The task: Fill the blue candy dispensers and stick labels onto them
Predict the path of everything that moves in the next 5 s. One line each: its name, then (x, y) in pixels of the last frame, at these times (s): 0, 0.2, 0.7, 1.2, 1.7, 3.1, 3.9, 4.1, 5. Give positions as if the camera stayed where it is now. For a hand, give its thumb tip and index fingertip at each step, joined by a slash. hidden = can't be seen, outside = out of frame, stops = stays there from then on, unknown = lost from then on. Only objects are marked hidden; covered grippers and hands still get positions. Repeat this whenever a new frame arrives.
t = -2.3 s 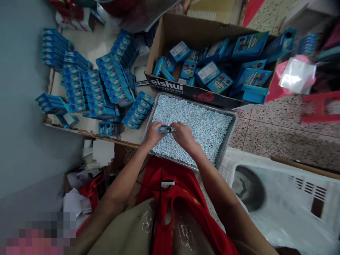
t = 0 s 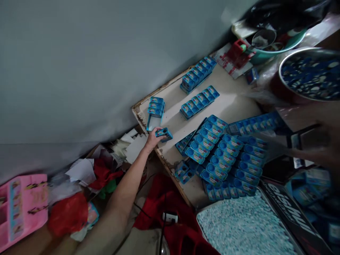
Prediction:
blue candy dispenser: (164, 135) (161, 133) (140, 123) (145, 113) (142, 114) (166, 119) (165, 124) (166, 123) (170, 126)
small digital scale: hidden (243, 140) (168, 129) (172, 128) stops
handful of small candies: hidden hidden hidden hidden hidden hidden hidden (240, 247) (172, 167)
left hand: (167, 137)/(162, 131) (163, 135)/(160, 129) (145, 128)/(144, 122) (149, 120)/(146, 112) (147, 121)/(144, 114) (169, 126)/(167, 116) (166, 127)/(165, 119) (169, 127)/(167, 119) (167, 130)/(170, 117)

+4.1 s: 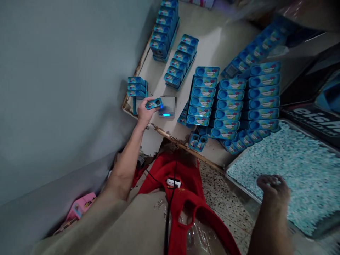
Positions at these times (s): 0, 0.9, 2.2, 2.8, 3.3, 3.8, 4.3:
handful of small candies: (275, 182) (176, 142) (167, 106) (168, 104) (163, 123) (166, 105) (167, 106)
left hand: (160, 107)/(155, 100) (160, 112)/(156, 97) (141, 122)/(139, 114) (141, 121)/(139, 114) (143, 119)/(141, 112) (146, 122)/(144, 114) (142, 122)/(140, 114)
right hand: (285, 174)/(283, 181) (176, 135)/(174, 138) (160, 103)/(165, 104) (162, 108)/(163, 105) (159, 115)/(161, 115) (159, 105)/(163, 106) (163, 96)/(164, 101)

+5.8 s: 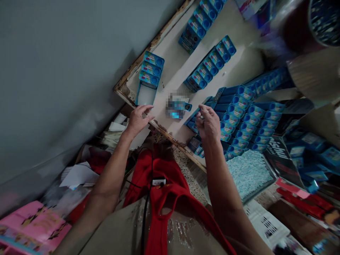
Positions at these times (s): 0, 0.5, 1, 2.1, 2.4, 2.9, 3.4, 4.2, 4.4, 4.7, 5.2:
blue candy dispenser: (183, 106) (183, 106) (183, 106) (185, 105) (184, 102) (185, 103) (183, 104) (183, 77) (181, 71) (177, 71) (177, 71)
blue candy dispenser: (200, 147) (200, 147) (200, 147) (200, 147) (200, 147) (200, 147) (200, 147) (200, 147) (200, 147) (200, 147) (192, 142)
handful of small candies: (201, 117) (193, 129) (194, 111) (182, 162) (194, 168) (199, 165) (196, 164) (191, 163) (199, 163) (213, 163) (205, 177)
left hand: (153, 117)/(153, 108) (155, 119)/(156, 108) (150, 119)/(150, 109) (184, 110)/(190, 96) (181, 106)/(188, 101) (182, 107)/(188, 101) (173, 113)/(179, 96) (183, 82)/(185, 76) (183, 74)/(184, 64) (194, 153)/(197, 138) (186, 145)/(190, 142)
right hand: (198, 107)/(198, 109) (190, 121)/(189, 120) (189, 107)/(187, 106) (182, 155)/(178, 154) (194, 163)/(190, 159) (201, 159)/(198, 159) (196, 133)/(190, 132) (190, 157)/(187, 156) unknown

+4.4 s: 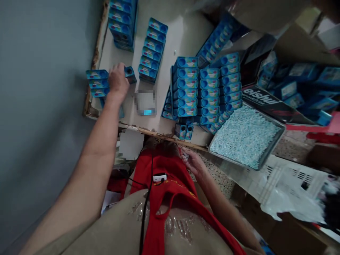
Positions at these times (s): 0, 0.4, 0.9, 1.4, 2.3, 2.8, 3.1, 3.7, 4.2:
blue candy dispenser: (182, 132) (182, 132) (170, 132) (141, 102) (144, 104) stops
handful of small candies: (181, 149) (199, 142) (197, 158) (191, 156) hidden hidden hidden hidden hidden
left hand: (130, 76)/(126, 68) (179, 141)/(175, 126) (167, 137)/(169, 133) (142, 108)/(138, 97) (183, 39)/(182, 36) (161, 145)/(167, 143) (122, 131)/(125, 127) (111, 140)/(114, 134) (115, 136)/(118, 130)

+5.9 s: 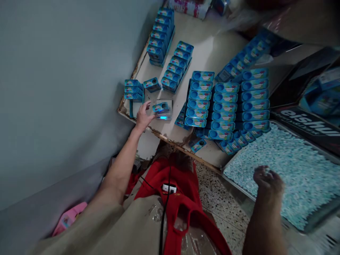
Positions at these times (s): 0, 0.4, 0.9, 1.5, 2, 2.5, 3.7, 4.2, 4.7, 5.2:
handful of small candies: (267, 174) (233, 156) (166, 108) (165, 108) hidden hidden hidden hidden hidden hidden
left hand: (157, 115)/(151, 102) (150, 117)/(146, 109) (140, 127)/(138, 123) (140, 130)/(139, 125) (137, 118)/(136, 116) (146, 113)/(144, 113) (161, 108)/(158, 104) (163, 106)/(163, 105) unknown
right hand: (273, 167)/(271, 170) (237, 152)/(235, 152) (162, 109)/(162, 110) (164, 108)/(162, 108) (153, 144)/(159, 143) (165, 145)/(168, 149) (161, 122)/(163, 126) (156, 106)/(160, 111) (158, 134)/(159, 139) (165, 138)/(166, 143)

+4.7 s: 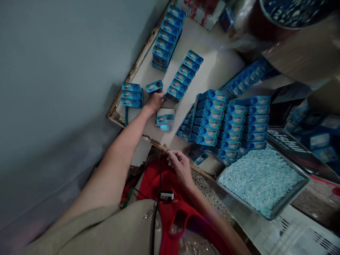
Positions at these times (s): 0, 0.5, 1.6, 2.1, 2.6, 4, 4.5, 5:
blue candy dispenser: (165, 118) (165, 118) (171, 124) (147, 152) (167, 154) (205, 159) stops
blue candy dispenser: (200, 158) (200, 158) (202, 156) (178, 153) (170, 113) stops
handful of small candies: hidden hidden hidden hidden hidden (255, 170) (257, 174) (259, 180)
right hand: (170, 152)/(168, 156) (177, 157)/(175, 160) (211, 162)/(206, 156) (184, 158)/(180, 154) unknown

